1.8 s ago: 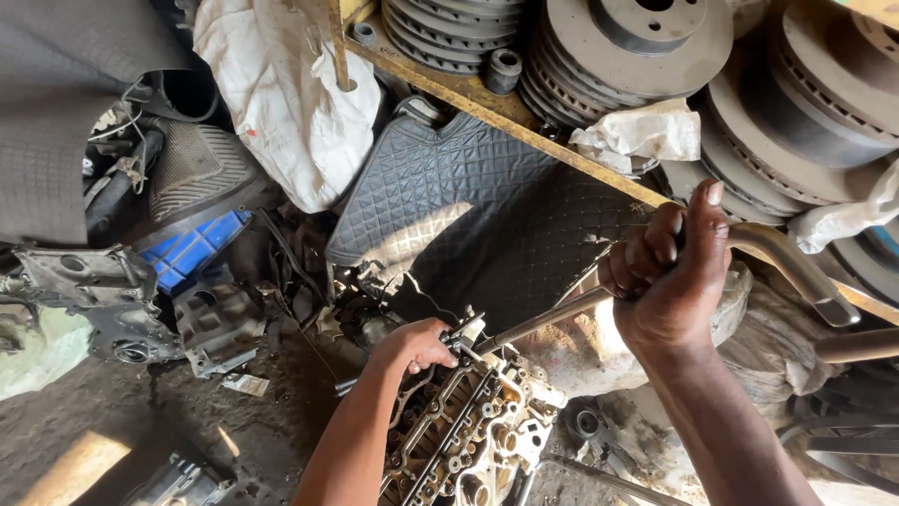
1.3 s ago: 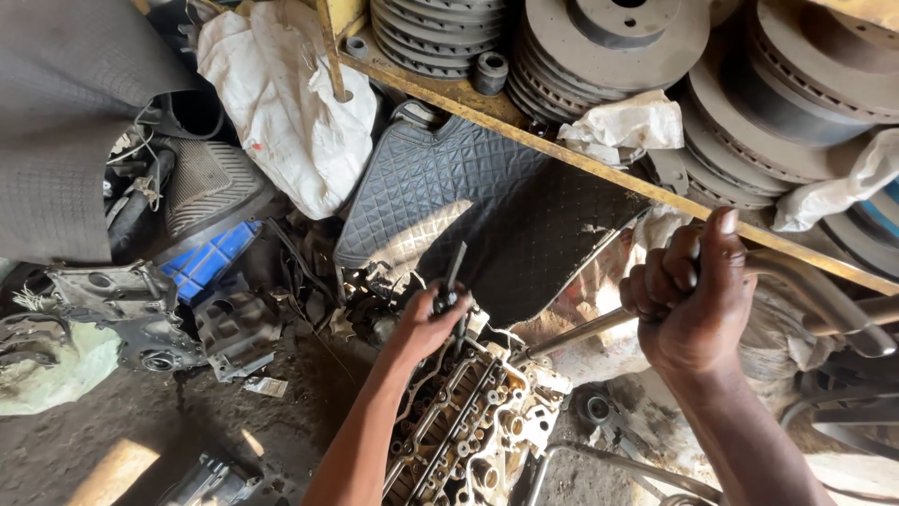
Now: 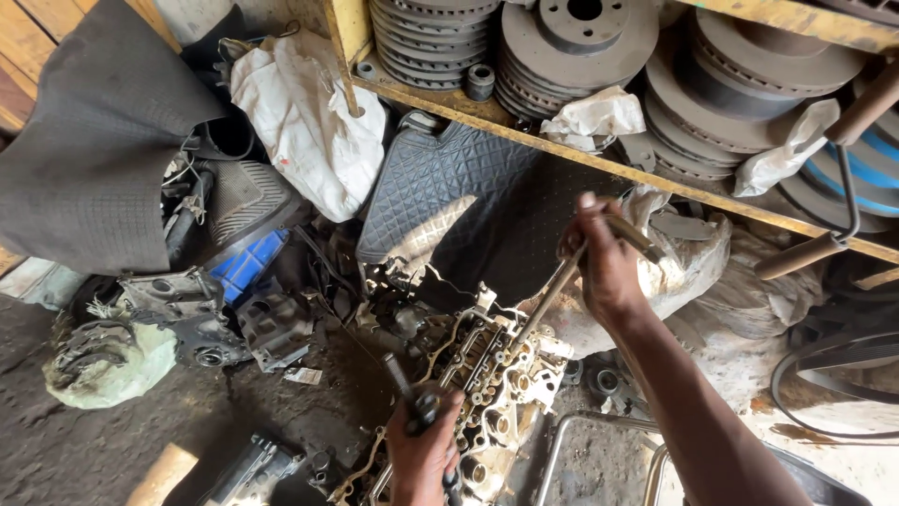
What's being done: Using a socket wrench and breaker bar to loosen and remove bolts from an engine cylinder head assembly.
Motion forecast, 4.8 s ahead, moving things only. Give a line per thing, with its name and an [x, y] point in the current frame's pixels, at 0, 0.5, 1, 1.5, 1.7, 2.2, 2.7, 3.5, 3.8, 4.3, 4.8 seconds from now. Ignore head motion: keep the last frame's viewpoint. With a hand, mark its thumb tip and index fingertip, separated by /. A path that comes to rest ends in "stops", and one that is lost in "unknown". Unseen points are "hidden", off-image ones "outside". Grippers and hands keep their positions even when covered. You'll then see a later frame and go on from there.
L-shaped steel socket wrench: [570, 267] [556, 262] [579, 263] [586, 246] [578, 252] [625, 249] [604, 254] [602, 259] [535, 262] [558, 264] [549, 254]
bunch of long dark head bolts: [423, 408] [534, 308] [534, 311] [513, 338] [491, 336] [509, 409] [494, 382] [517, 330] [511, 318] [526, 312] [521, 305]
left hand: [460, 396]/[451, 391] [562, 320]/[552, 309] [551, 325]/[534, 314] [517, 349]/[506, 345] [511, 339]/[507, 342] [535, 400]/[527, 385] [520, 365]/[512, 357] [540, 333]/[530, 337] [530, 321]/[519, 317] [539, 310]/[532, 301] [545, 313]/[511, 282]
right hand: [591, 206]/[590, 224] [524, 250]/[546, 246] [545, 230]/[567, 231] [557, 234]/[558, 259] [530, 274]/[530, 309] [567, 290]/[575, 318] [553, 257]/[559, 288] [550, 268]/[540, 302] [548, 323]/[535, 309] [507, 376]/[506, 370] [511, 367]/[509, 365]

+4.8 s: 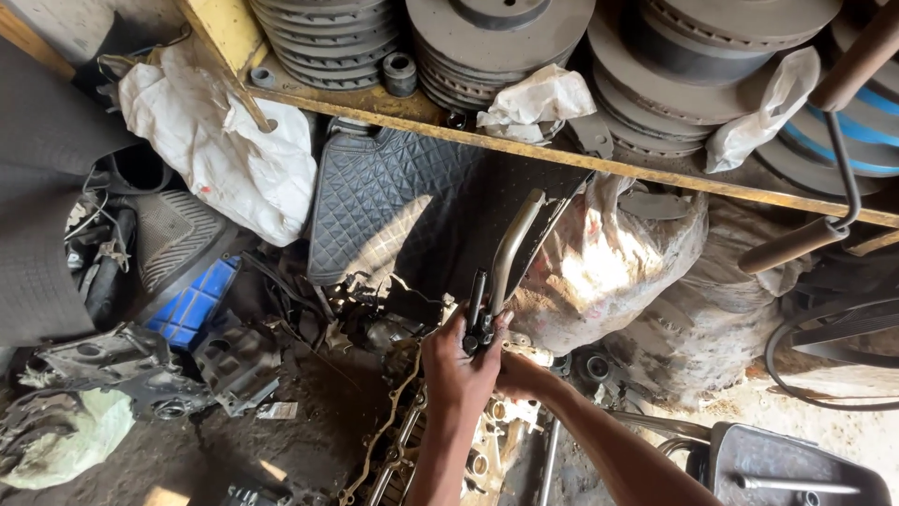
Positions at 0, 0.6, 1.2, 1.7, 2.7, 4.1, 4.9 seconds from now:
L-shaped steel socket wrench: [501, 267] [509, 261] [440, 268] [396, 302] [374, 365] [348, 418] [390, 358]
bunch of long dark head bolts: [478, 330] [482, 324] [434, 336] [402, 365] [380, 417] [354, 470] [397, 413]
left hand: [505, 338]/[464, 305] [511, 321]/[497, 297] [484, 316]/[457, 294] [454, 338]/[399, 334] [427, 382]/[419, 373] [397, 423]/[398, 412] [444, 377]/[429, 360]
right hand: [485, 384]/[483, 382] [493, 392]/[493, 397] [499, 388]/[491, 388] [490, 384]/[485, 382] [488, 379]/[488, 383] [487, 374]/[487, 369] [484, 353]/[479, 372]

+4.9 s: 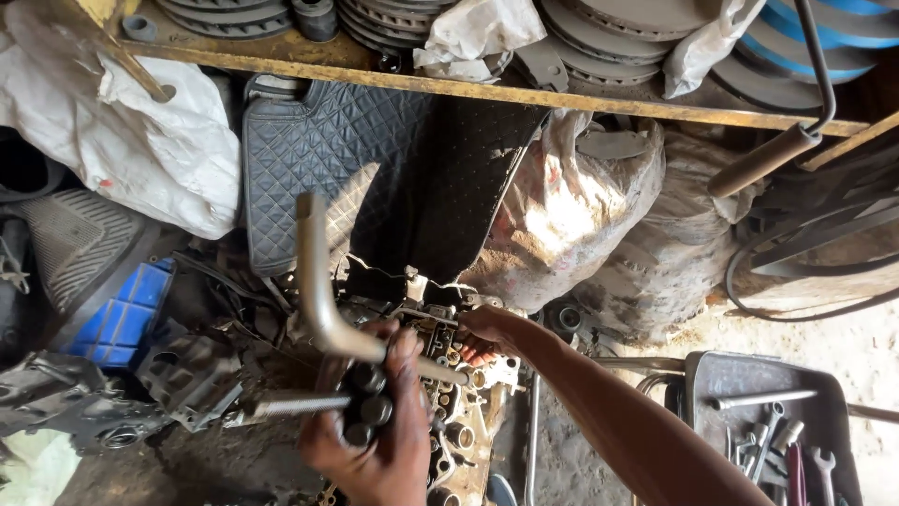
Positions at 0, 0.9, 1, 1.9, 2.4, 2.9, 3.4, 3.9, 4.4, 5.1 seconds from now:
L-shaped steel socket wrench: [344, 342] [443, 241] [447, 233] [488, 236] [498, 220] [504, 225] [489, 258] [537, 279] [547, 254] [510, 261]
bunch of long dark head bolts: [362, 403] [419, 295] [404, 268] [429, 329] [429, 314] [467, 287] [459, 320] [460, 318] [516, 417] [528, 374]
left hand: [412, 354]/[392, 337] [476, 263]/[434, 223] [468, 241]/[412, 171] [478, 255]/[435, 250] [494, 274]/[458, 243] [505, 287]/[489, 277] [478, 328]/[438, 307] [482, 321]/[469, 327] [485, 368]/[471, 352] [492, 341]/[477, 340]
right hand: [456, 319]/[453, 340] [458, 326]/[461, 343] [456, 326]/[464, 343] [470, 311]/[460, 329] [462, 296]/[456, 306] [464, 303]/[459, 309] [470, 287]/[463, 287] [475, 258]/[506, 256] [577, 156]/[624, 201] [468, 185]/[491, 200]

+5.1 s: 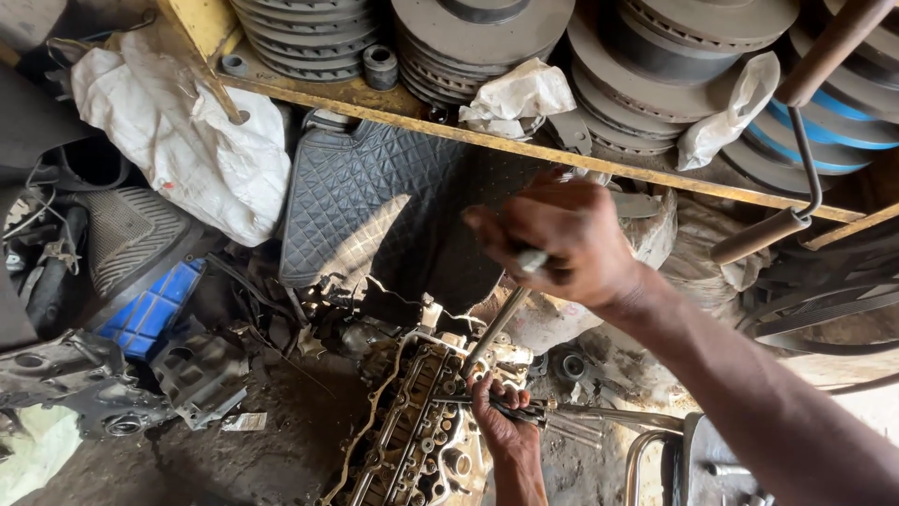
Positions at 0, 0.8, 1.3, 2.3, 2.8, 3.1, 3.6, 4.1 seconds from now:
L-shaped steel socket wrench: [517, 298] [528, 277] [507, 285] [503, 293] [503, 264] [507, 273] [508, 279] [501, 283]
bunch of long dark head bolts: [523, 413] [527, 426] [525, 436] stops
left hand: [492, 376]/[477, 374] [499, 385]/[470, 368] [497, 396]/[466, 372] [500, 401]/[472, 376] [501, 406]/[489, 404] [501, 404]/[490, 403] [503, 402]/[480, 387] [502, 403]/[470, 375]
right hand: [489, 229]/[507, 244] [562, 204]/[555, 210] [526, 198]/[532, 228] [511, 211]/[534, 247] [534, 210]/[538, 243] [453, 216]/[511, 223] [467, 224]/[512, 240] [476, 197]/[507, 228]

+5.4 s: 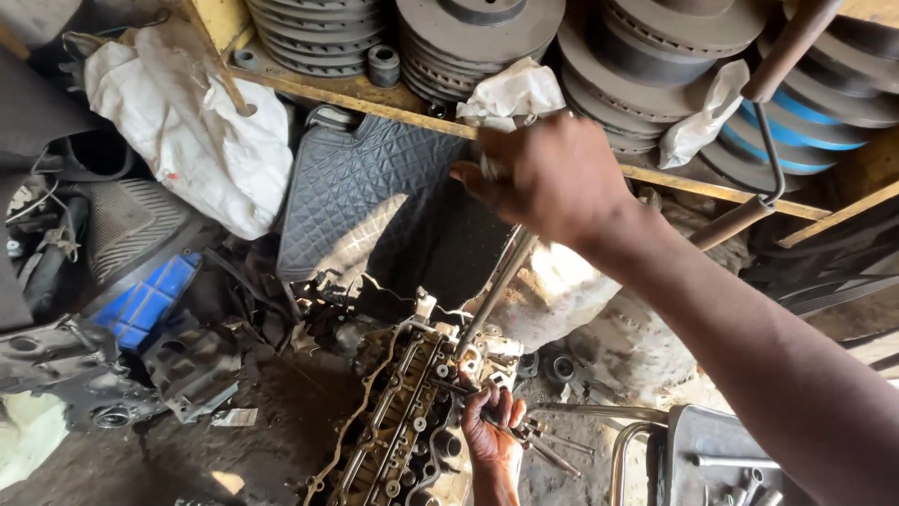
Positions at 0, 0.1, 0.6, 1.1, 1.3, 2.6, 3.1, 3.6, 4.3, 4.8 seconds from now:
L-shaped steel socket wrench: [517, 253] [494, 267] [508, 248] [528, 233] [534, 241] [486, 240] [480, 250] [452, 175] [294, 308] [244, 387]
bunch of long dark head bolts: [517, 430] [512, 432] [517, 414] [514, 427] [507, 434] [439, 455] [442, 463] [452, 470] [350, 372] [322, 464]
left hand: [488, 392]/[471, 377] [488, 392]/[487, 403] [491, 387]/[466, 364] [490, 393]/[460, 364] [493, 400]/[464, 369] [469, 452]/[471, 435] [473, 459]/[462, 434] [486, 457]/[471, 437] [381, 338]/[368, 340] [364, 425]/[345, 415]
right hand: [457, 183]/[509, 202] [474, 196]/[503, 210] [452, 201]/[496, 208] [458, 286]/[459, 300] [444, 338]/[444, 361] [456, 368]/[459, 363] [459, 364]/[460, 361] [460, 312]/[466, 318] [423, 410]/[420, 411] [448, 352]/[454, 364]

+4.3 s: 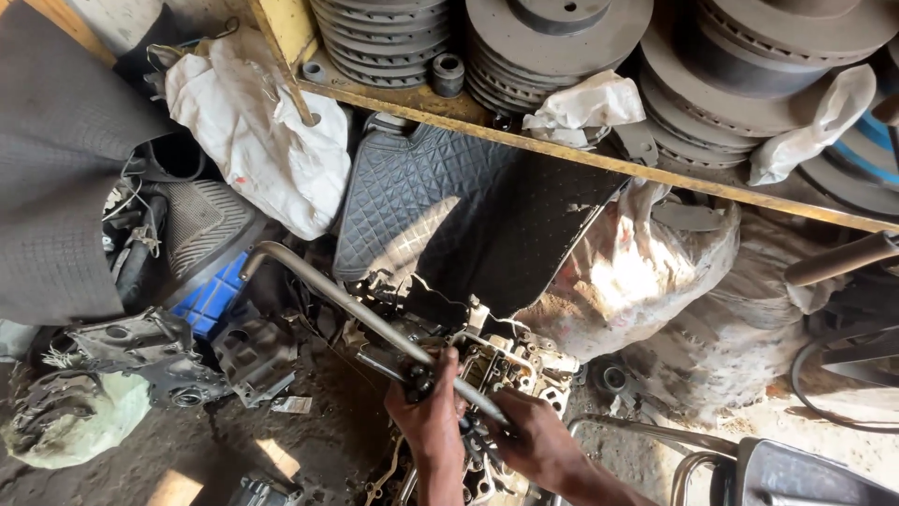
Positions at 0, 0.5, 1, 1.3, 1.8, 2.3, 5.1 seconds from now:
L-shaped steel socket wrench: [365, 316] [323, 395] [334, 447] [341, 438] [480, 348] [545, 330] [533, 344]
bunch of long dark head bolts: [419, 384] [395, 475] outside outside [495, 467] [497, 392] outside
left hand: [449, 353]/[435, 352] [436, 441]/[415, 427] [467, 481]/[443, 471] [470, 487]/[441, 470] [521, 450]/[499, 445] [528, 394]/[514, 391] outside
right hand: [486, 423]/[483, 424] [506, 359]/[511, 371] [501, 360]/[513, 367] [496, 362]/[509, 359] [414, 378]/[420, 296] [513, 292]/[504, 294] [504, 347]/[507, 364]

